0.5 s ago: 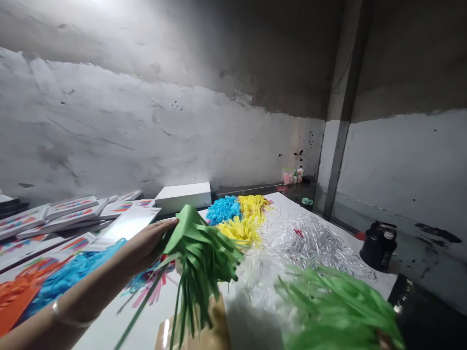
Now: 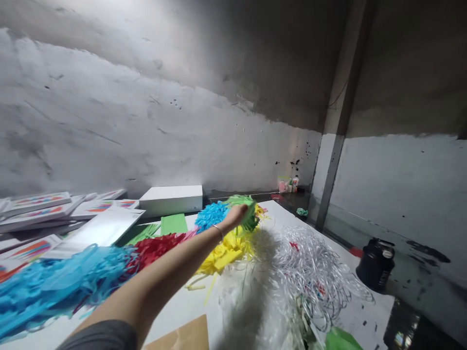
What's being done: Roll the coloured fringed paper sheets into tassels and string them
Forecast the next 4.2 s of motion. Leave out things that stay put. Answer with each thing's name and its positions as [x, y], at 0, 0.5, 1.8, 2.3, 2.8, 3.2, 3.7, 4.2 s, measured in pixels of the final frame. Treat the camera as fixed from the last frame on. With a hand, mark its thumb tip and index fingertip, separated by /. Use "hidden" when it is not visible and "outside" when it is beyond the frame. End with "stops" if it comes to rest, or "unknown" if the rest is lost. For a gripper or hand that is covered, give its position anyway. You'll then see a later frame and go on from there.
stack of green fringed paper: [244, 211] [262, 242] stops
left hand: [254, 209]/[253, 206] outside unknown

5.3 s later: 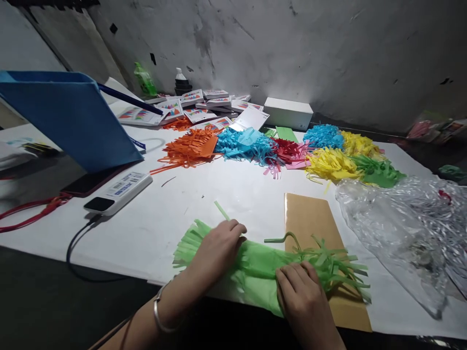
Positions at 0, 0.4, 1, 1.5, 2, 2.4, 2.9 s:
green fringed paper sheet: [261, 262] [269, 263] [270, 259] [269, 260] [269, 266] [264, 266] [268, 270]
left hand: [242, 239]/[246, 240] [262, 274]/[263, 277] [253, 254]/[247, 263] [262, 264]/[262, 267] [248, 259]/[247, 266] [250, 260]/[253, 261] [257, 263]/[253, 270]
right hand: [283, 276]/[274, 274] [285, 285]/[272, 275] [295, 255]/[295, 263] [275, 270]/[270, 275] [293, 264]/[289, 272] [280, 269]/[270, 272] [290, 272]/[280, 275]

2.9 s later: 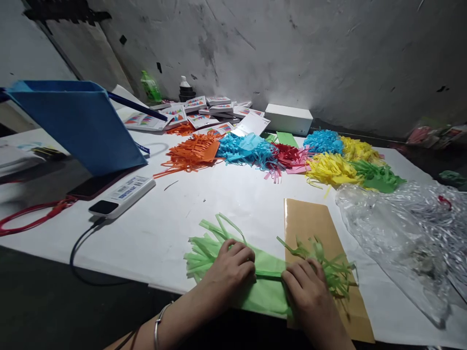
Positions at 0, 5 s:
left hand: [257, 267]/[253, 274] [397, 234]/[391, 229]

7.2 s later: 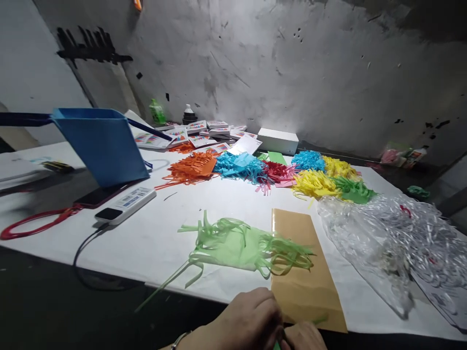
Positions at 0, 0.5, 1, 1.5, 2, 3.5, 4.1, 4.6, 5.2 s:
green fringed paper sheet: [277, 344] [226, 269] [172, 213] stops
green fringed paper sheet: [244, 248] [244, 248] [252, 262] [248, 273] [244, 265] [235, 272] [235, 274] [242, 274] [237, 299]
left hand: [272, 323]/[276, 331] [204, 227]/[205, 232] [240, 277]/[249, 250] [228, 277]/[236, 280] [226, 256]/[226, 263] [224, 264]/[227, 270] [225, 269]/[228, 278] [223, 264]/[226, 270] [230, 298]/[228, 300]

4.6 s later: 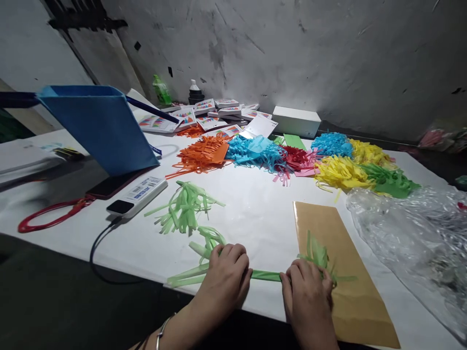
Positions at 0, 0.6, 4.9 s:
green fringed paper sheet: [266, 275] [263, 305] hidden
left hand: [245, 265]/[248, 271] [256, 307]/[254, 307] [415, 275]/[392, 272]
right hand: [288, 271]/[284, 276] [273, 313]/[273, 312] unknown

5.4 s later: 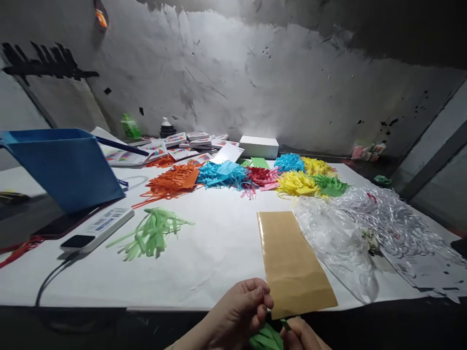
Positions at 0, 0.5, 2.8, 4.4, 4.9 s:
green fringed paper sheet: hidden [260, 334] [140, 233] stops
stack of yellow fringed paper: [297, 184] [297, 184] [297, 184] hidden [241, 254]
clear plastic bag: [338, 243] [338, 243] [338, 243] [342, 233] [341, 230]
left hand: [269, 288]/[267, 292] [253, 294]/[253, 311] [170, 182]/[163, 176] unknown

